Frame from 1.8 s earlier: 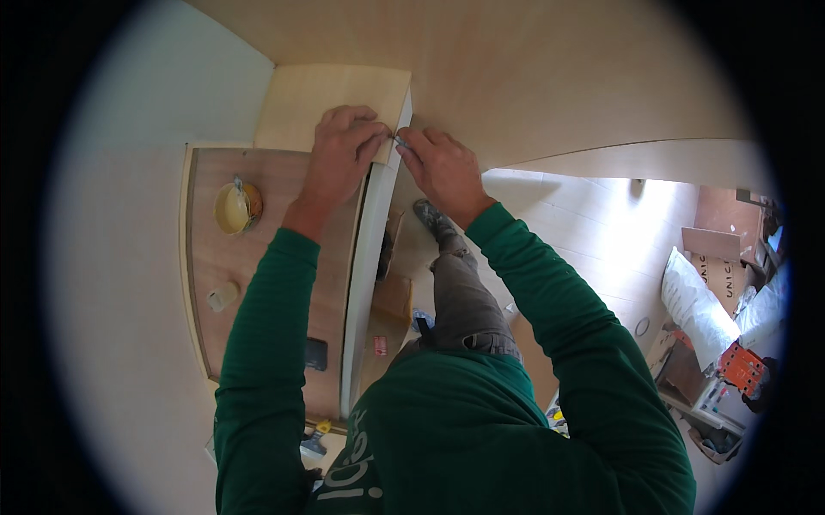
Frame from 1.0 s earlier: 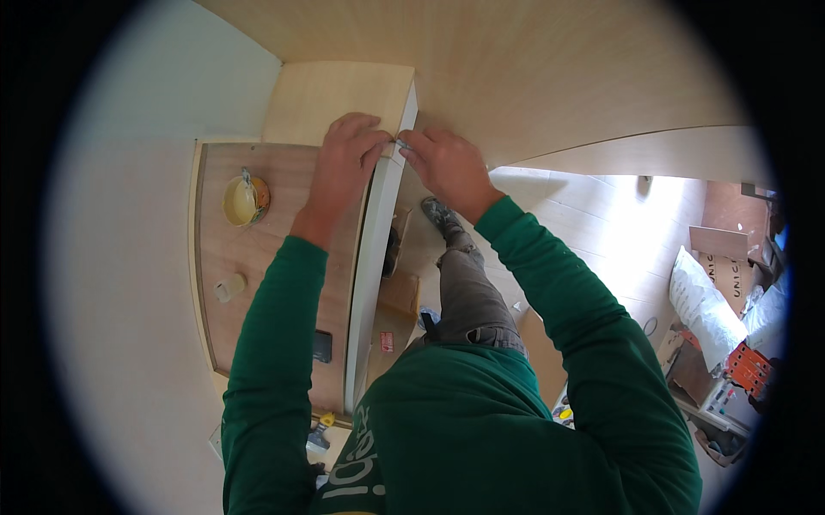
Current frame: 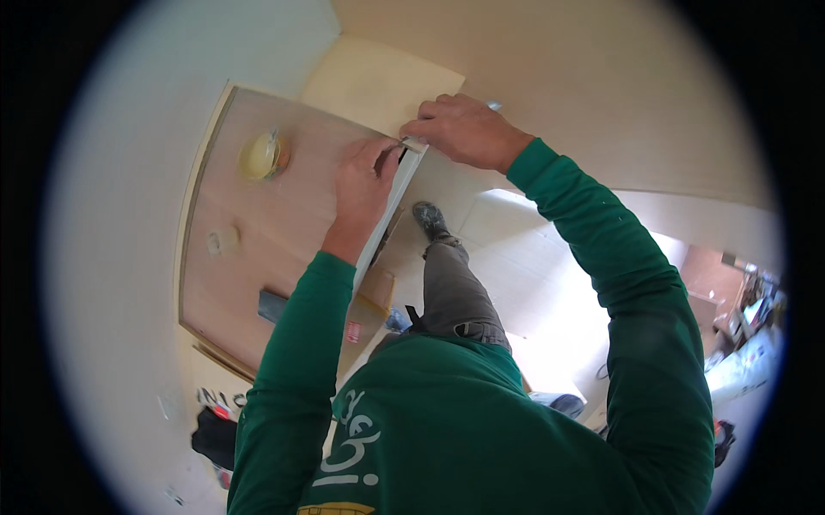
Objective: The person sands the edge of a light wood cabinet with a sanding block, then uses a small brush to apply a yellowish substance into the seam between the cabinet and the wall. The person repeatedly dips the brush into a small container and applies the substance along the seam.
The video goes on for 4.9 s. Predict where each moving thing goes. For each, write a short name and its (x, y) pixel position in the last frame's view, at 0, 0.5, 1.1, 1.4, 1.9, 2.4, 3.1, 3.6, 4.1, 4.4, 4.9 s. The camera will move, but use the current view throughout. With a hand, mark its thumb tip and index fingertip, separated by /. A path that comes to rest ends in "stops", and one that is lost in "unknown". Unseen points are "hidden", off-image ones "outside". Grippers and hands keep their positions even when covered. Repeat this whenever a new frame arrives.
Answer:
silver utility knife: (480, 111) (461, 94) (465, 100) (457, 95) (464, 99) (461, 99) (447, 89) (488, 163) (492, 227) (507, 266) (560, 254)
black sanding block: (273, 306) (273, 306) (273, 306) (273, 306) (273, 306) (273, 306) (273, 306) (273, 306) (281, 317) (285, 323) (313, 307)
left hand: (393, 152)/(392, 142) (397, 152)/(394, 147) (406, 158)/(404, 151) (400, 154)/(397, 147) (407, 160)/(406, 154) (406, 159)/(405, 154) (398, 153)/(395, 146) (416, 166)/(413, 134) (315, 282)/(265, 265) (331, 322)/(285, 301) (323, 315)/(290, 295)
right hand: (433, 140)/(412, 134) (421, 137)/(404, 136) (431, 139)/(414, 140) (424, 134)/(406, 136) (435, 140)/(417, 141) (435, 139)/(415, 144) (420, 130)/(401, 135) (486, 166)/(471, 155) (481, 198)/(477, 185) (496, 238)/(492, 228) (543, 233)/(535, 225)

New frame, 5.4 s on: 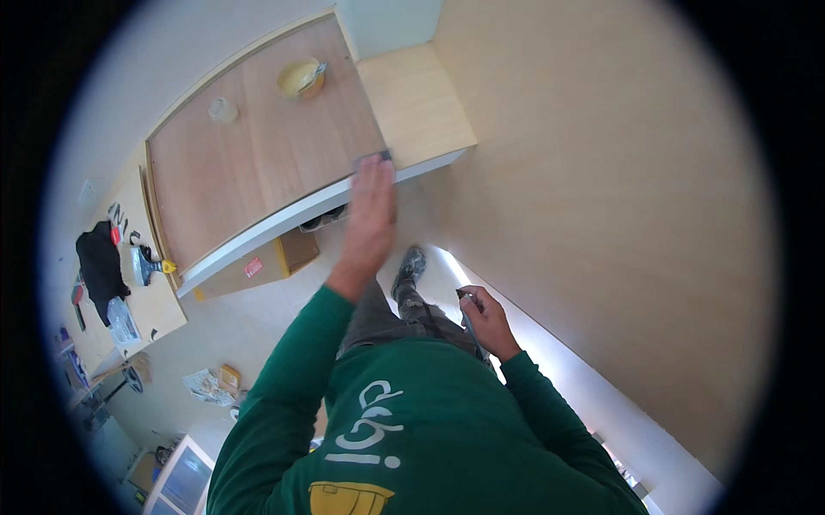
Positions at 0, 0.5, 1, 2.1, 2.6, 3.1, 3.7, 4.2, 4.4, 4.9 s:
silver utility knife: (469, 323) (479, 309) (477, 305) (480, 306) (474, 306) (477, 308) (474, 305) (460, 293) (363, 236) (221, 150)
black sanding block: (374, 167) (407, 159) (409, 155) (398, 141) (407, 188) (408, 191) (400, 204) (376, 241) (275, 251) (211, 224)
left hand: (383, 204)/(387, 164) (430, 173)/(406, 140) (433, 166)/(408, 134) (430, 153)/(403, 120) (411, 212)/(387, 159) (408, 206)/(383, 158) (391, 207)/(390, 154) (366, 251)/(367, 226) (263, 254)/(267, 246) (193, 220)/(206, 220)
right hand: (463, 302)/(460, 293) (472, 296)/(469, 289) (468, 293)/(466, 286) (469, 292)/(467, 285) (464, 297)/(463, 290) (468, 298)/(465, 292) (463, 301)/(462, 293) (452, 291)/(449, 282) (350, 245)/(343, 224) (220, 181)/(229, 166)

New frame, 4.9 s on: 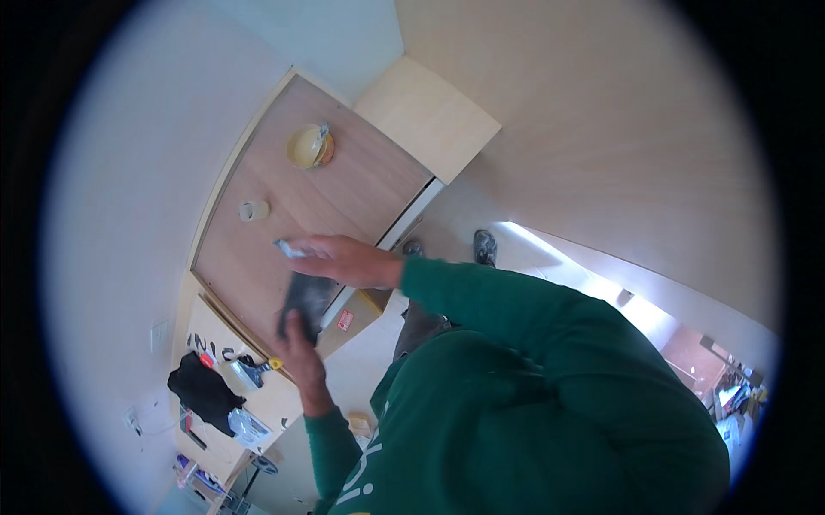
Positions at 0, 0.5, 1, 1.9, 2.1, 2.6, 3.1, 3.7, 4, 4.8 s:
silver utility knife: (297, 251) (316, 264) stops
black sanding block: (304, 306) (518, 264) (514, 231) (517, 220) (472, 171) (467, 146) (454, 170) (419, 220) (470, 259) (545, 319)
left hand: (286, 311)/(296, 305) (469, 287)/(476, 238) (458, 171)/(459, 128) (481, 184)/(493, 145) (441, 161)/(444, 123) (432, 161)/(443, 128) (431, 157)/(441, 126) (431, 156)/(441, 124) (522, 242)/(538, 217) (500, 197)/(504, 155)
right hand: (297, 269)/(294, 251) (537, 263)/(538, 247) (524, 236)/(525, 211) (511, 226)/(537, 192) (470, 204)/(479, 162) (473, 177)/(464, 142) (464, 192)/(450, 160) (443, 235)/(429, 206) (479, 309)/(488, 278) (546, 325)/(543, 311)

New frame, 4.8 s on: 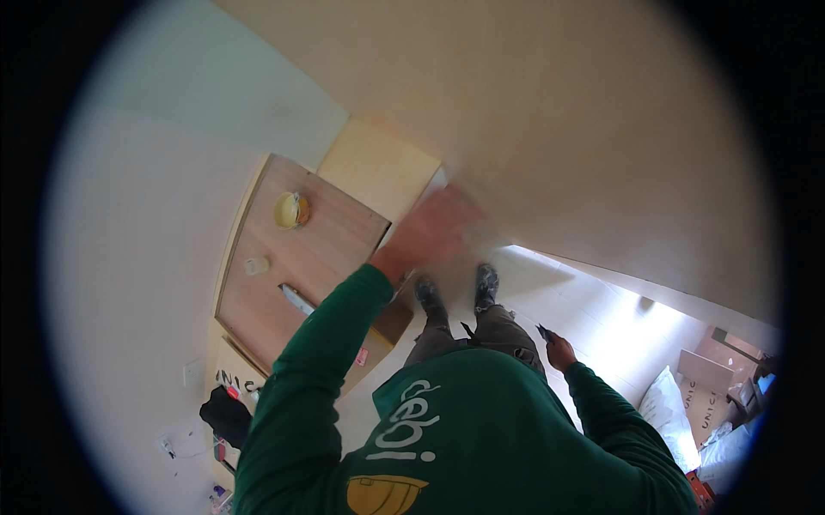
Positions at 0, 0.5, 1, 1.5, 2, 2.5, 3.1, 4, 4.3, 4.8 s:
black sanding block: (545, 335) (550, 296) (374, 263) (335, 272) stops
small white plastic jar: (256, 265) (256, 265) (256, 265) (256, 265) (256, 265) (256, 265) (256, 265) (253, 273) (265, 274) (312, 313)
thin small brush: hidden hidden hidden hidden hidden hidden (303, 280) (314, 290) (316, 283) (325, 286)
left hand: (450, 229)/(445, 189) (443, 227)/(424, 200) (439, 463)/(443, 467) (429, 461)/(435, 461) (389, 478)/(392, 476) (381, 490)/(383, 488) (390, 470)/(391, 470) (271, 268)/(254, 265) (285, 269)/(272, 262) (340, 314)/(323, 293)
right hand: (548, 341)/(544, 327) (554, 305)/(548, 293) (376, 273)/(375, 278) (525, 352)/(533, 343) (529, 462)/(528, 453) (525, 480)/(525, 469) (301, 290)/(301, 272) (310, 300)/(307, 292) (313, 291)/(310, 281) (322, 310)/(320, 308)

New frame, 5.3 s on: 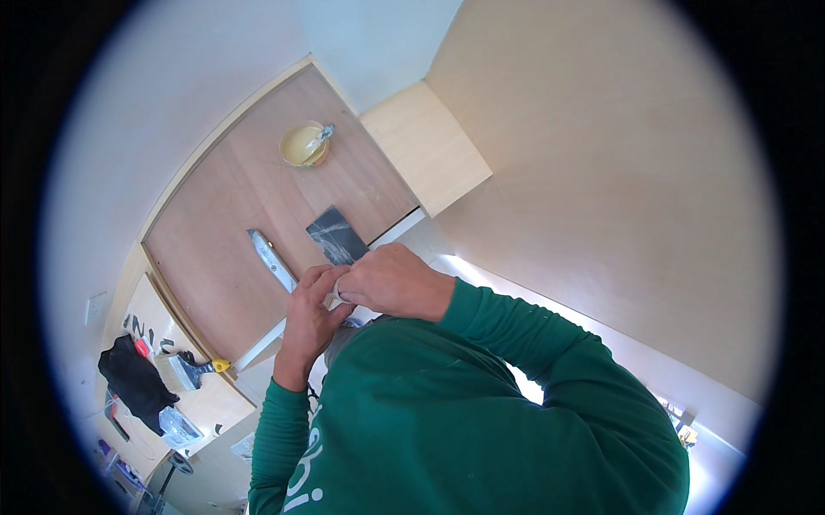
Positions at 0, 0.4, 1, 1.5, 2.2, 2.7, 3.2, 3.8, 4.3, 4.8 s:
small white plastic jar: (339, 292) (331, 281) (336, 280) (340, 287) (334, 277) (334, 276) (333, 269) (257, 192) (260, 189) (263, 187)
thin small brush: (363, 263) (380, 271) hidden hidden (357, 272) (359, 271) (365, 252) (378, 178) (399, 184) (406, 192)
glue brush with silvery handle: (318, 139) (318, 139) (318, 139) (318, 139) (318, 139) (318, 139) (318, 139) (318, 139) (325, 127) (294, 146)
left hand: (348, 306)/(348, 270) (343, 292)/(330, 257) (337, 294)/(334, 255) (343, 300)/(340, 264) (343, 288)/(330, 257) (347, 286)/(331, 256) (346, 279)/(330, 248) (267, 198)/(248, 179) (329, 131)/(330, 123) (281, 134)/(275, 137)
right hand: (352, 296)/(364, 294) (373, 280)/(367, 265) (354, 299)/(350, 288) (366, 293)/(357, 287) (367, 276)/(366, 266) (371, 274)/(371, 265) (369, 251)/(373, 248) (381, 176)/(380, 182) (407, 184)/(403, 188) (412, 191)/(409, 195)

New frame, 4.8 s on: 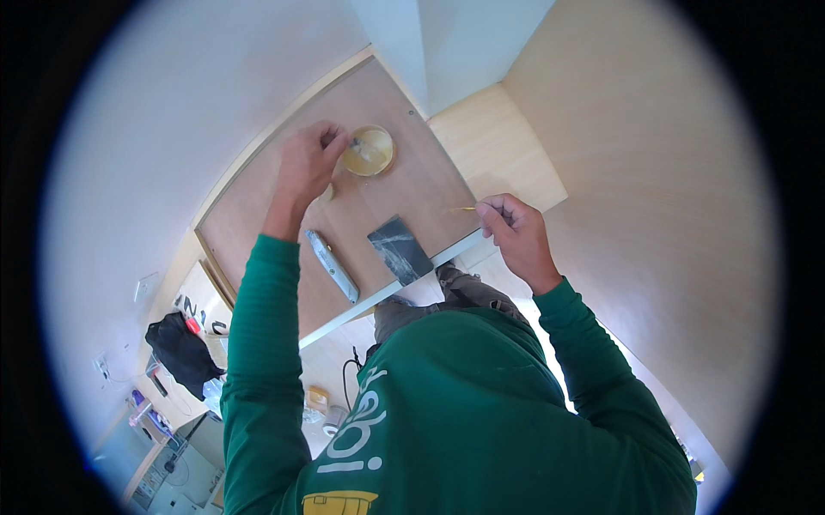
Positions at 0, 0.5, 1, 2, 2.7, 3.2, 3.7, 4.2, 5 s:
thin small brush: (476, 209) (458, 213) (459, 215) (455, 224) (457, 228) (462, 228) (465, 231) (455, 234) (398, 173)
glue brush with silvery handle: (357, 148) (340, 135) (327, 154) (335, 154) (368, 157) (363, 164) (352, 179) (370, 171) (351, 180)
yellow bowl of glue: (367, 151) (361, 147) (354, 144) (352, 148) (379, 163) (388, 174) (381, 174) stops
left hand: (343, 134)/(336, 136) (326, 128)/(321, 132) (318, 140)/(314, 145) (319, 143)/(315, 151) (355, 141)/(347, 143) (347, 150)/(339, 154) (339, 167)/(332, 171) (354, 159)/(347, 162) (332, 171)/(326, 177)
right hand: (482, 210)/(478, 212) (461, 213)/(459, 214) (462, 213)/(460, 217) (456, 223)/(455, 222) (460, 227)/(458, 228) (464, 229)/(463, 230) (465, 234)/(463, 234) (456, 235)/(457, 236) (397, 176)/(401, 171)

